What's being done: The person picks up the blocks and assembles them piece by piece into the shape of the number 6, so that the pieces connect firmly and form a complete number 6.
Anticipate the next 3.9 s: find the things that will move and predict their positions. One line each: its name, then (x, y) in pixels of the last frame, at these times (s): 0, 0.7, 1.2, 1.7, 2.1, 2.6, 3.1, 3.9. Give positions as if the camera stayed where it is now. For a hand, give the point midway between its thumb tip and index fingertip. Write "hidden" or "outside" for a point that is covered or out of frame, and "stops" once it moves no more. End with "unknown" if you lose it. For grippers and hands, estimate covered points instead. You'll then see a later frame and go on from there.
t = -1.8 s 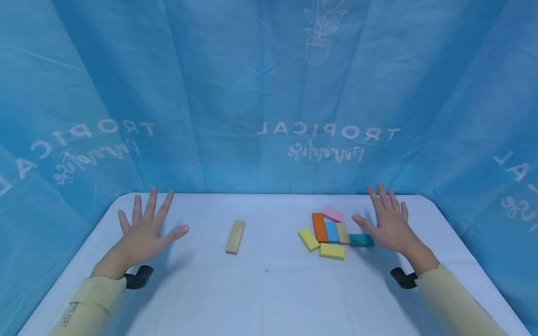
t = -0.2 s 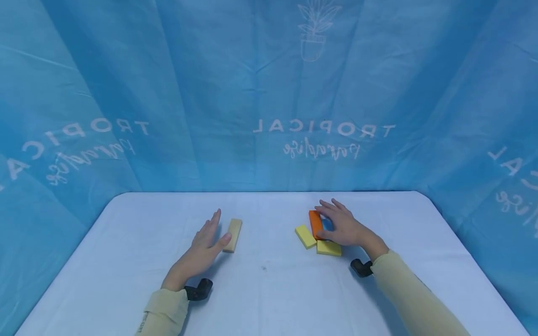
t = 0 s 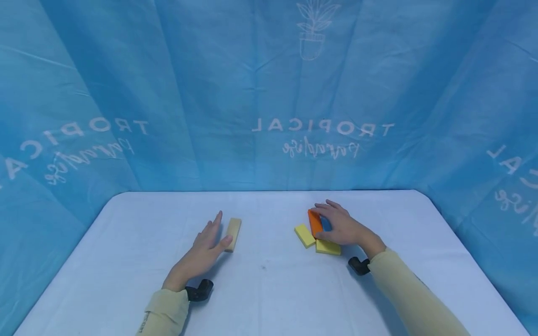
orange block: (315, 223) (315, 223) (315, 222) (314, 221) (314, 222) (310, 218) (303, 215) (291, 214)
left hand: (221, 223) (225, 232) (226, 233) unknown
right hand: (306, 222) (306, 223) (306, 221) (305, 222) (306, 222) (302, 218) (295, 215) (284, 214)

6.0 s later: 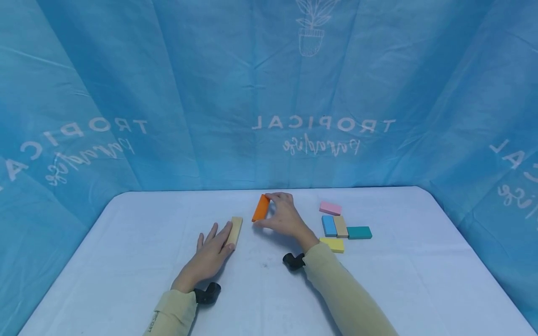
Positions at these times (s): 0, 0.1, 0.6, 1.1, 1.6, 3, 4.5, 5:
orange block: (261, 208) (260, 208) (254, 207) (249, 205) stops
right hand: (254, 208) (253, 208) (248, 207) (243, 204) (242, 203) (238, 203) (242, 200) (246, 196)

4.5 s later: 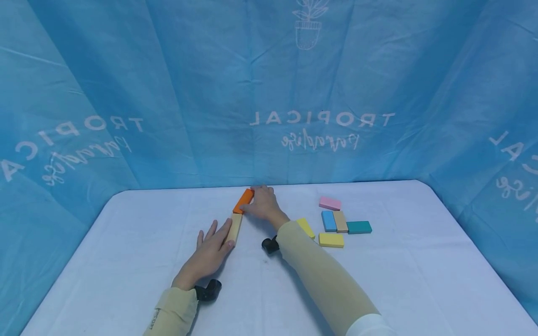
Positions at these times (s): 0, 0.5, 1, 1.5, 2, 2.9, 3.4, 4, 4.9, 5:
right hand: (241, 196) (245, 192) (253, 192) (271, 198) (286, 211) (298, 229) stops

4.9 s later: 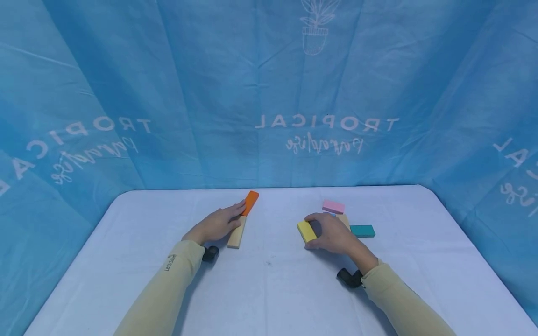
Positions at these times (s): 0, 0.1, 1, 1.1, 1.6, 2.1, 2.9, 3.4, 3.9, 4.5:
yellow block: (307, 231) (307, 231) (289, 237) (287, 238) (278, 241) (270, 242) (254, 250) (244, 255) (239, 259) (238, 259)
right hand: (299, 232) (299, 232) (282, 238) (279, 239) (269, 241) (262, 242) (246, 250) (236, 255) (231, 259) (230, 260)

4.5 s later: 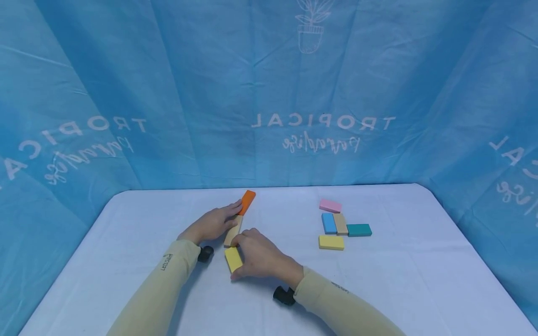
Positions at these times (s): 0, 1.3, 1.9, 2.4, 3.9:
right hand: (227, 260) (225, 260) (225, 261) (225, 261) (264, 247)

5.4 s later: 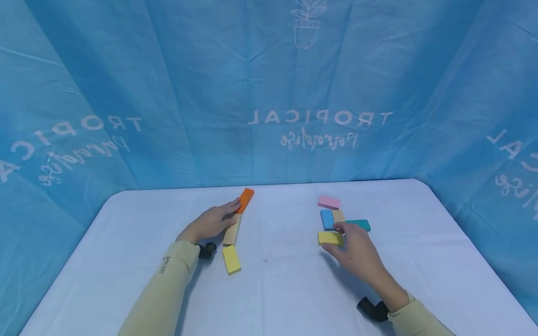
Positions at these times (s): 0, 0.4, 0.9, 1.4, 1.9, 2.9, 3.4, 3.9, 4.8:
yellow block: (330, 238) (330, 238) (325, 238) (323, 239) (319, 241) (292, 250) (280, 260) (269, 268) (260, 279)
right hand: (323, 235) (323, 236) (319, 238) (318, 240) (313, 240) (285, 250) (271, 259) (260, 269) (250, 278)

